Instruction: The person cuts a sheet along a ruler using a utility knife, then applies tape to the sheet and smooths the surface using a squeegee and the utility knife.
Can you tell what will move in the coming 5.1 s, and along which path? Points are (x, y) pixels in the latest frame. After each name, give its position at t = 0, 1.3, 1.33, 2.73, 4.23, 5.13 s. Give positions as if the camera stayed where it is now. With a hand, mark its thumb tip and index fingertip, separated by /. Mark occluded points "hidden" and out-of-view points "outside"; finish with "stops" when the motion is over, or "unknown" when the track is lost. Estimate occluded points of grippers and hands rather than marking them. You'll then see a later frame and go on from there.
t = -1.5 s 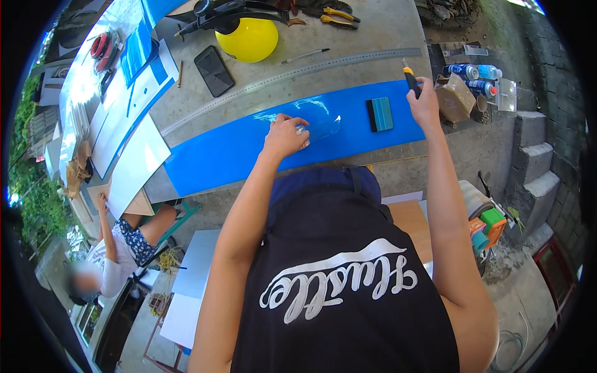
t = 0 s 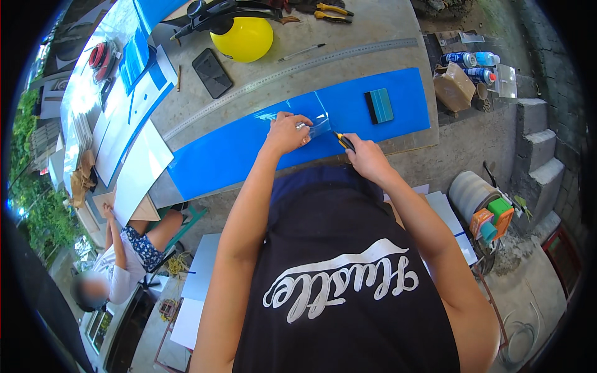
yellow and black utility knife: (349, 145) (410, 96) stops
teal squeegee with black edge: (379, 106) (341, 115) (341, 116) (353, 112) (371, 106) (371, 106)
roll of clear tape: (300, 133) (299, 138) (299, 138) (259, 177) (257, 195) (247, 163)
left hand: (307, 131)/(310, 125) (308, 127)/(310, 124) (307, 127)/(310, 124) (257, 166)/(264, 164) (255, 200)/(259, 181) (255, 151)/(251, 147)
right hand: (350, 149)/(349, 135) (340, 118)/(349, 121) (340, 117)/(349, 120) (351, 115)/(362, 119) (288, 174)/(290, 175) (338, 116)/(342, 115)

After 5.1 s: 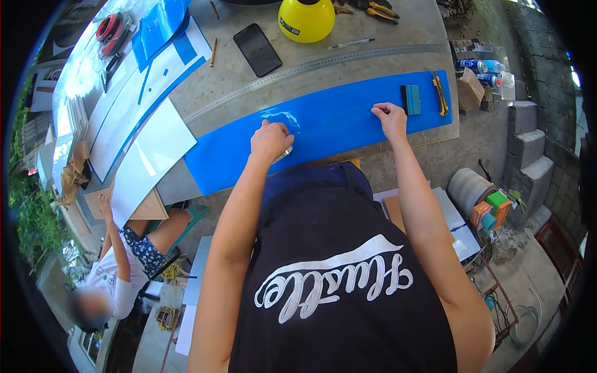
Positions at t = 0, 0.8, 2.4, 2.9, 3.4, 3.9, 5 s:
teal squeegee with black edge: (410, 100) (410, 100) (410, 100) (410, 100) (410, 100) (412, 101) (349, 113)

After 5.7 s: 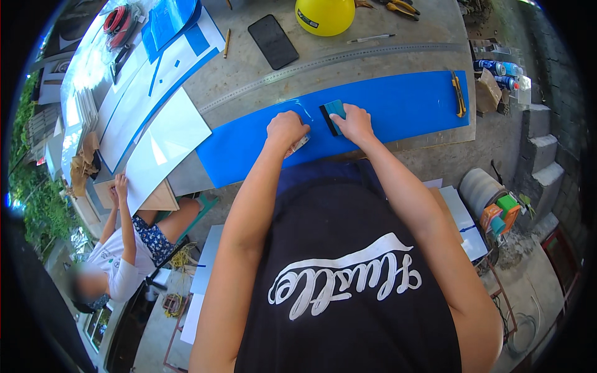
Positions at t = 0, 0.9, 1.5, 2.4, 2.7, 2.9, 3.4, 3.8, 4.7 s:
yellow and black utility knife: (459, 95) (456, 89) (345, 131) (358, 147) (340, 134) (339, 134) (338, 135) (351, 151) (418, 91)
teal squeegee with black edge: (334, 117) (402, 108) stops
right hand: (332, 116)/(341, 116) (450, 96)/(461, 87) (345, 141)/(343, 122) (356, 156)/(352, 137) (341, 143)/(338, 124) (340, 143)/(336, 124) (340, 143)/(336, 125) (356, 156)/(351, 139) (389, 108)/(403, 106)

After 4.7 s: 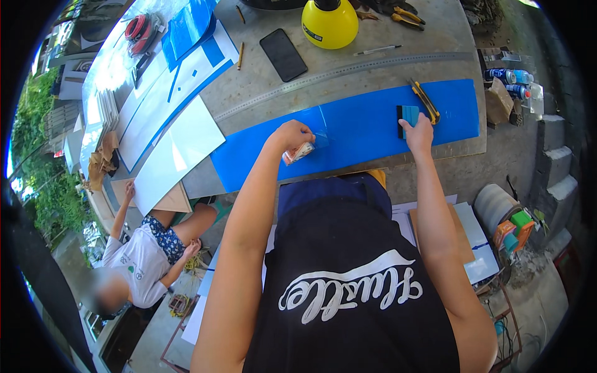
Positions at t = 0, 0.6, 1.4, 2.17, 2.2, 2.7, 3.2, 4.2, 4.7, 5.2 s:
teal squeegee with black edge: (408, 120) (338, 135) (368, 124) stops
roll of clear tape: (298, 152) (281, 154) (290, 196) (247, 192) (245, 190) (263, 171) (265, 168) (259, 172) stops
left hand: (313, 140)/(311, 139) (294, 140)/(291, 142) (295, 182)/(296, 180) (255, 199)/(252, 180) (254, 196)/(251, 182) (269, 160)/(267, 157) stops
right hand: (399, 121)/(413, 119) (337, 133)/(346, 132) (330, 149)/(334, 146) (316, 168)/(317, 169) (318, 167)/(319, 167) (336, 138)/(340, 136) (341, 135)/(346, 134) (334, 137)/(340, 135) (333, 136)/(340, 135) (337, 135)/(354, 134)

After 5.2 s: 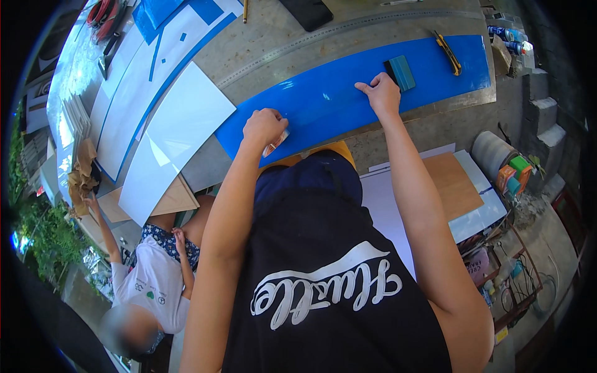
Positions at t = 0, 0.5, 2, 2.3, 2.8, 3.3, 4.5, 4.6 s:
teal squeegee with black edge: (400, 74) (399, 72) (359, 93) (317, 109) (310, 110) (298, 116) (369, 98) (369, 98)
roll of clear tape: (276, 141) (277, 140) (282, 139) (283, 138) (280, 139) (277, 137) (262, 142) (262, 141)
left hand: (285, 123)/(279, 120) (286, 121)/(279, 120) (289, 119)/(282, 117) (292, 121)/(284, 119) (292, 126)/(278, 118) (291, 127)/(276, 115) (278, 133)/(264, 124) (277, 133)/(263, 124)
right hand: (358, 89)/(376, 87) (394, 77)/(409, 70) (356, 88)/(365, 81) (317, 105)/(327, 99) (310, 108)/(322, 104) (299, 117)/(310, 113) (413, 64)/(423, 52) (429, 55)/(440, 45)

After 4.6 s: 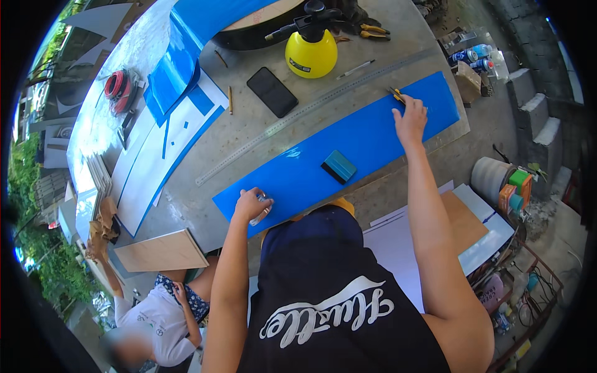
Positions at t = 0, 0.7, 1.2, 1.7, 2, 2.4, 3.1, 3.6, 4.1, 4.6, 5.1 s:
yellow and black utility knife: (406, 102) (296, 197) (287, 198) (288, 202) (321, 174) (355, 124) (361, 132) stops
teal squeegee with black edge: (339, 167) (339, 167) (339, 167) (339, 167) (339, 167) (339, 167) (323, 174) (290, 183) (283, 189) (293, 192) (291, 189)
roll of clear tape: (260, 209) (265, 209) (266, 208) (266, 209) (265, 208) (267, 206) (280, 198) (286, 193) (256, 193) (218, 155) (220, 150)
left hand: (272, 202)/(261, 194) (274, 201)/(266, 195) (276, 199)/(267, 194) (276, 200)/(269, 193) (276, 199)/(268, 191) (276, 197)/(269, 190) (289, 192)/(281, 186) (292, 186)/(283, 183) (259, 187)/(259, 184) (230, 159)/(230, 150) (269, 207)/(264, 187)
right hand: (395, 109)/(403, 96) (302, 204)/(299, 190) (297, 203)/(290, 190) (298, 206)/(292, 193) (330, 180)/(333, 169) (358, 129)/(366, 118) (327, 170)/(336, 160) (293, 180)/(303, 171) (288, 183)/(301, 171) (303, 182)/(310, 176) (305, 176)/(310, 168)

